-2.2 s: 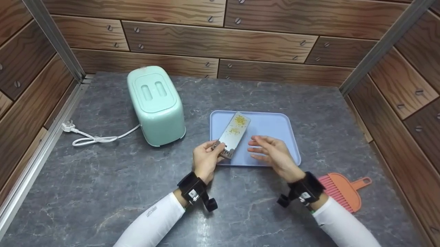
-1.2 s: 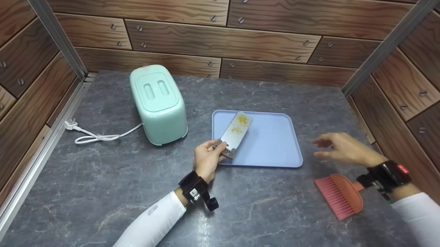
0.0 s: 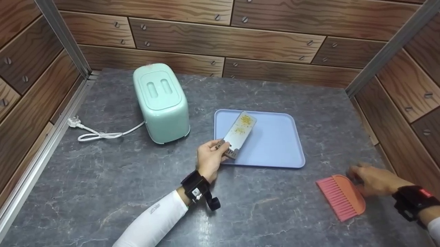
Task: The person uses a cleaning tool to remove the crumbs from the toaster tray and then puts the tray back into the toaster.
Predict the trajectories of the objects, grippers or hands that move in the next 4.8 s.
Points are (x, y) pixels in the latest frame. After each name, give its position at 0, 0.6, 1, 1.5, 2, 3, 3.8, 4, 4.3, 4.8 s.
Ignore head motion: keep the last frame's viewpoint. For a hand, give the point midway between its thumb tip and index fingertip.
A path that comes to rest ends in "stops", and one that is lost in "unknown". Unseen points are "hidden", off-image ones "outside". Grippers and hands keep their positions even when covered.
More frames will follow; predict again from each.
orange hand brush with pink bristles: (344, 196) (339, 193) (331, 187) (330, 186) (329, 185) (307, 158) (282, 143) (276, 139) (267, 133) (256, 128)
right hand: (353, 188) (355, 191) (346, 186) (342, 182) (341, 180) (319, 157) (297, 146) (292, 143) (285, 138) (275, 133)

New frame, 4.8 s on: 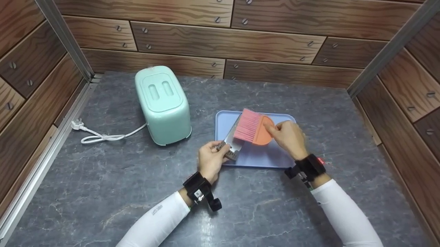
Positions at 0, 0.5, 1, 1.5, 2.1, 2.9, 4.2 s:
metal toaster crumb tray: (232, 137) (229, 146) (230, 147) (229, 135) (232, 135) stops
right hand: (276, 134) (268, 135) (268, 135) (271, 137) (279, 133) (272, 125) (281, 132)

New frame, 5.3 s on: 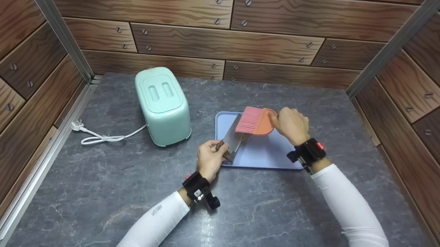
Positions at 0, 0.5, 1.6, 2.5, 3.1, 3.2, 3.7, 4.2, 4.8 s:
orange hand brush with pink bristles: (258, 121) (250, 125) (256, 134) (268, 133) (269, 121) (267, 120) (258, 121) (264, 127) (268, 132)
right hand: (280, 124) (272, 127) (277, 132) (290, 133) (290, 124) (289, 123) (280, 124) (283, 128) (289, 133)

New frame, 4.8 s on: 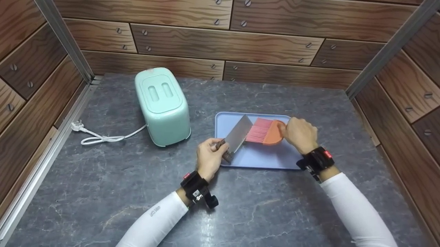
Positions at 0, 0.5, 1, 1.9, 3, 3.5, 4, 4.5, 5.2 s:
metal toaster crumb tray: (236, 137) (235, 137) (232, 140) (229, 137) (234, 137) (231, 139) (227, 145) (231, 141) (234, 138)
orange hand brush with pink bristles: (267, 132) (272, 128) (257, 128) (252, 140) (268, 131) (252, 131) (246, 132) (251, 130) (259, 123)
right hand: (288, 133) (293, 131) (279, 130) (272, 139) (288, 131) (273, 127) (266, 128) (270, 126) (277, 121)

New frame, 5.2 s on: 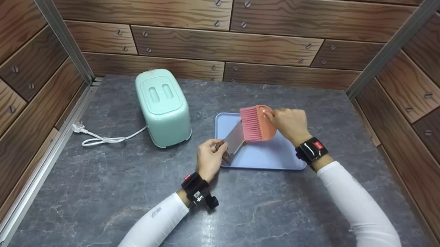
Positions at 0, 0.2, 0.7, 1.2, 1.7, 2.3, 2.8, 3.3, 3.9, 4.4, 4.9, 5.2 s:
metal toaster crumb tray: (234, 139) (235, 139) (236, 140) (237, 139) (235, 140) (228, 149) (229, 150) (232, 147) (236, 142) stops
orange hand brush with pink bristles: (259, 123) (262, 123) (265, 120) (271, 116) (261, 123) (247, 133) (246, 133) (249, 129) (254, 125) (261, 121) (264, 119) (267, 118)
right hand: (277, 121) (279, 121) (283, 120) (290, 116) (281, 121) (266, 128) (263, 127) (266, 123) (272, 120) (278, 116) (280, 116) (285, 115)

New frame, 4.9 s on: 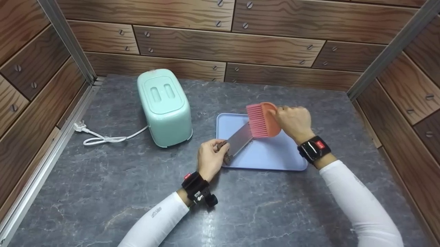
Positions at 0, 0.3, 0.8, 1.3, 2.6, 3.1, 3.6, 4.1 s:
orange hand brush with pink bristles: (265, 120) (268, 119) (273, 115) (269, 110) (273, 122) (274, 114) (272, 116) (269, 122)
right hand: (282, 117) (286, 116) (293, 115) (290, 112) (294, 123) (296, 115) (293, 116) (289, 120)

